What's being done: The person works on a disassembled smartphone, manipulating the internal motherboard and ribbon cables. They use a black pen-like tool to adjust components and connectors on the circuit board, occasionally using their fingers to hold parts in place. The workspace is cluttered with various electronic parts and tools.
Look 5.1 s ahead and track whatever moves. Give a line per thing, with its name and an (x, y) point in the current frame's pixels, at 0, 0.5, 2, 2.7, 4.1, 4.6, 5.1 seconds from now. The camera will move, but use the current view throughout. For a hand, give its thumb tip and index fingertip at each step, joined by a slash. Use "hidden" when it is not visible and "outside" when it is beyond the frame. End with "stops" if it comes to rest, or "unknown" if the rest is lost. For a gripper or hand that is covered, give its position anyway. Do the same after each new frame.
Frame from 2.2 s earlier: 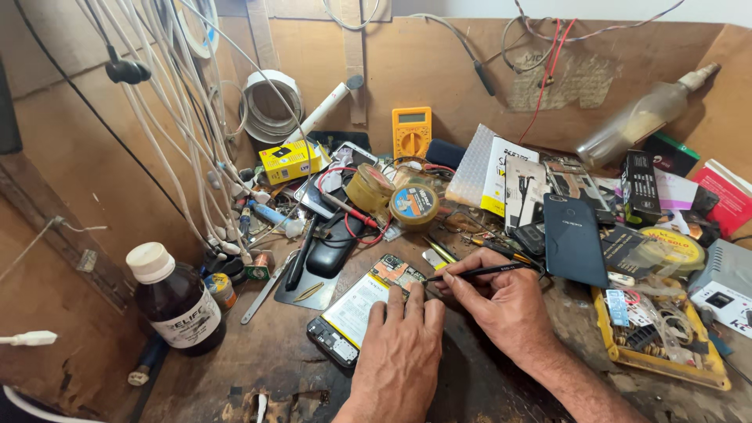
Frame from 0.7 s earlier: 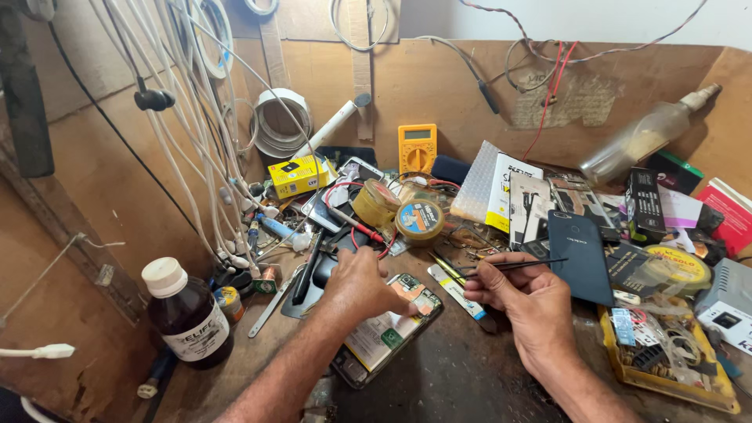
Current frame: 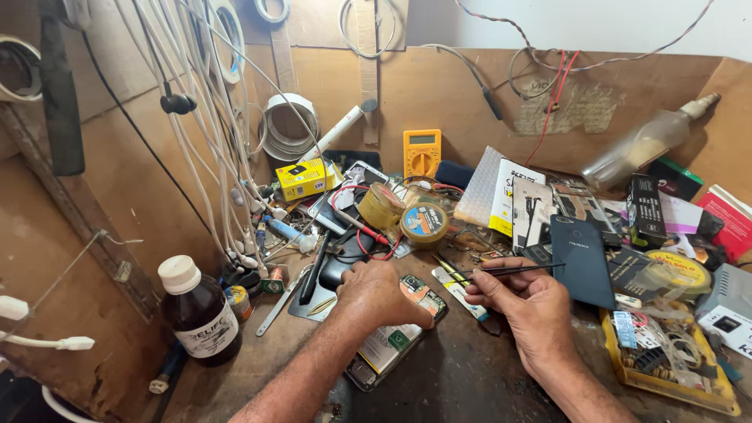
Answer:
opened smartphone with exposed battery: (394, 334) (395, 329) (437, 335) stops
black pen-like tweezers: (515, 269) (524, 279) (481, 277) stops
left hand: (426, 331)/(407, 277) (424, 288)/(404, 281) (410, 280)/(412, 271) stops
right hand: (482, 276)/(483, 268) (492, 273)/(491, 271) (448, 276)/(444, 271) stops

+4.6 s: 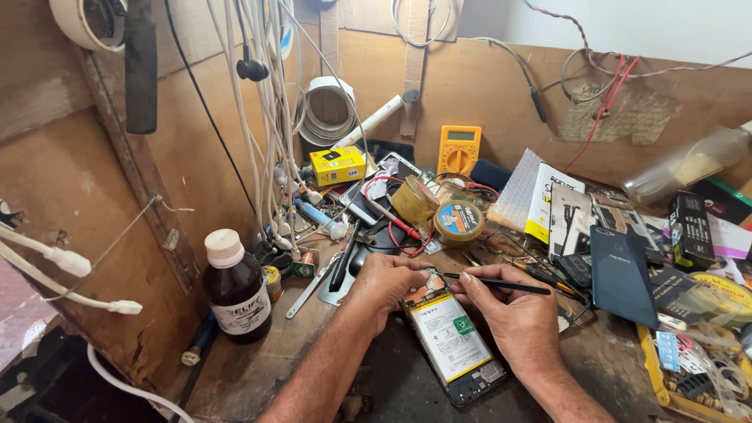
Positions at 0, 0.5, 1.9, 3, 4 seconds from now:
black pen-like tweezers: (498, 283) (500, 283) (500, 284) (500, 290) (501, 344)
right hand: (467, 280)/(463, 274) (469, 278)/(463, 273) (466, 279)/(461, 274) (470, 284)/(472, 280) (470, 323)/(471, 290)

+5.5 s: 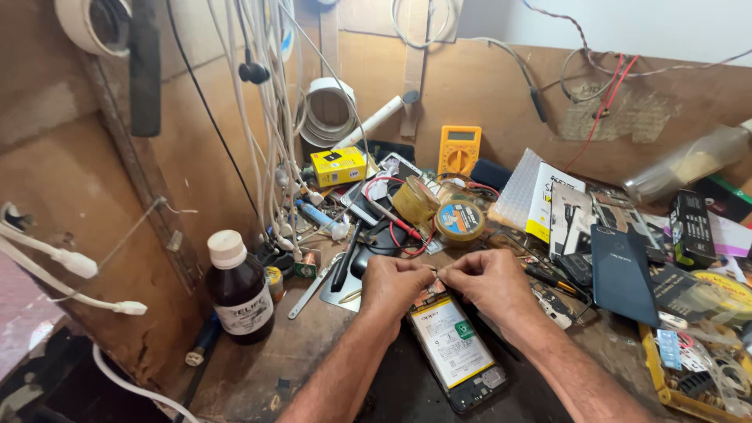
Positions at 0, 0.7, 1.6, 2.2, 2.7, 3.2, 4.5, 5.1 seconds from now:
opened smartphone with exposed battery: (452, 341) (453, 341) (448, 342) (423, 344) (432, 344) stops
black and silver motherboard cover plate: (555, 310) (555, 310) (542, 306) (482, 275) (445, 288) (445, 290) (442, 285) (441, 291)
left hand: (431, 275)/(431, 278) (428, 271)/(427, 275) (435, 303)/(420, 283) (432, 310)/(431, 277) (436, 319)/(443, 268) (437, 319)/(442, 280) (424, 273)/(431, 282) (423, 276)/(428, 285)
right hand: (443, 275)/(445, 282) (455, 269)/(453, 273) (549, 304)/(559, 299) (491, 268)/(486, 261) (461, 282)/(461, 277) (455, 281)/(463, 279) (428, 290)/(441, 263) (453, 297)/(456, 291)

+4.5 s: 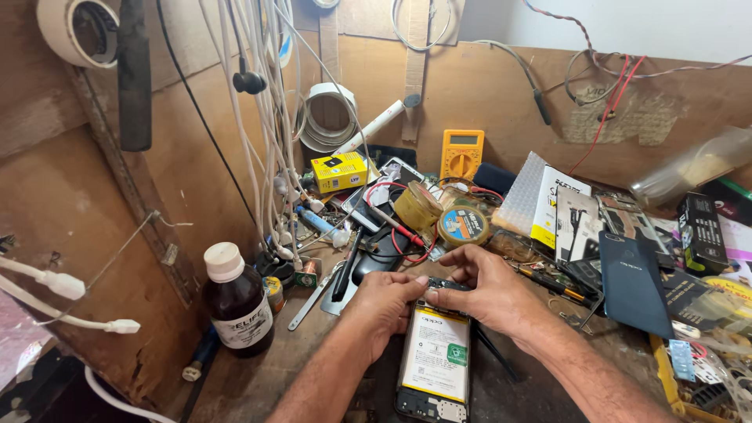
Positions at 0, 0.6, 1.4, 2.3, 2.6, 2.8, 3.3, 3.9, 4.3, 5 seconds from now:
opened smartphone with exposed battery: (437, 352) (434, 353) (429, 356) (426, 356) (425, 360) (426, 360) (425, 362) (419, 356) stops
left hand: (426, 279)/(433, 288) (424, 281)/(429, 291) (432, 287)/(434, 287) (434, 290)/(436, 289) (433, 291)/(438, 291) (434, 290)/(440, 288) (437, 290)/(442, 291) (429, 288)/(436, 286) (433, 310)/(436, 283) (433, 317)/(437, 282)
right hand: (430, 296)/(443, 268) (455, 302)/(459, 297) (453, 293)/(458, 297) (455, 279)/(458, 294) (452, 285)/(460, 296) (453, 287)/(461, 295) (459, 286)/(464, 296) (461, 281)/(452, 292) (458, 303)/(453, 285) (450, 314)/(454, 292)

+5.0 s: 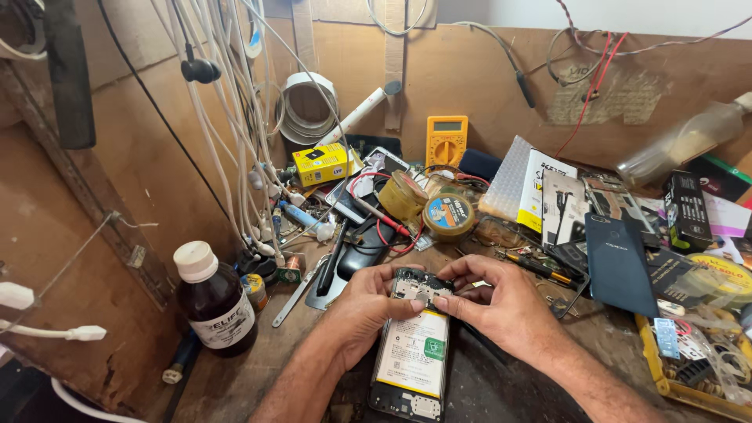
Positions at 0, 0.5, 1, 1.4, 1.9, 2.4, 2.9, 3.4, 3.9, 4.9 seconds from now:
opened smartphone with exposed battery: (414, 347) (416, 347) (417, 346) (418, 349) (418, 351) (415, 354) (409, 351) (401, 337) stops
left hand: (422, 307)/(426, 272) (420, 304)/(428, 271) (419, 276)/(428, 275) (424, 283)/(424, 273) (428, 284)/(428, 274) (428, 286)/(430, 277) (425, 286)/(425, 273) (431, 273)/(438, 263) (436, 271)/(436, 270) (428, 299)/(433, 297)
right hand: (439, 303)/(443, 281) (437, 309)/(435, 274) (437, 306)/(430, 275) (452, 267)/(444, 273) (443, 275)/(444, 280) (447, 278)/(446, 284) (458, 278)/(451, 285) (451, 290)/(451, 290) (455, 285)/(447, 289) (440, 285)/(444, 294)

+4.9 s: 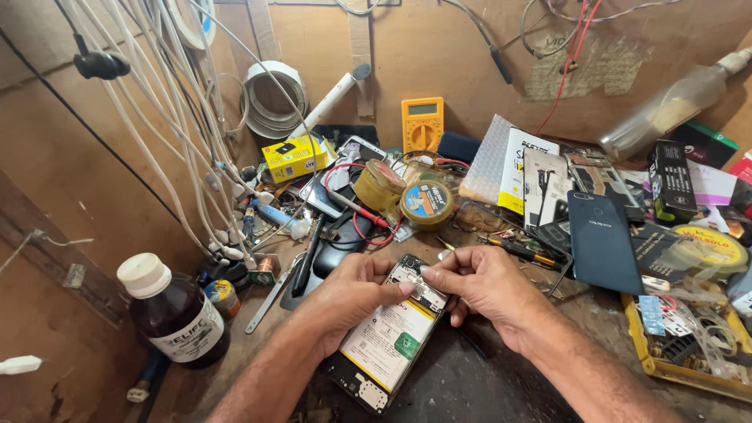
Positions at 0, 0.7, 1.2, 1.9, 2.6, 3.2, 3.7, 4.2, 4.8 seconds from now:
black and silver motherboard cover plate: (421, 286) (426, 288) (424, 291) (422, 296) (421, 296) (419, 294) (426, 294) (429, 303) (421, 291)
left hand: (414, 287)/(421, 285) (415, 268)/(422, 284) (411, 271)/(415, 283) (411, 278)/(414, 287) (415, 279)/(415, 284) (416, 297)/(417, 280) (420, 299)/(419, 288) stops
right hand: (426, 272)/(432, 281) (435, 272)/(439, 283) (444, 271)/(438, 285) (438, 283)/(436, 292) (431, 299)/(436, 295) (433, 295)/(439, 291) (422, 278)/(426, 279) (408, 280)/(423, 283) (431, 293)/(433, 289)

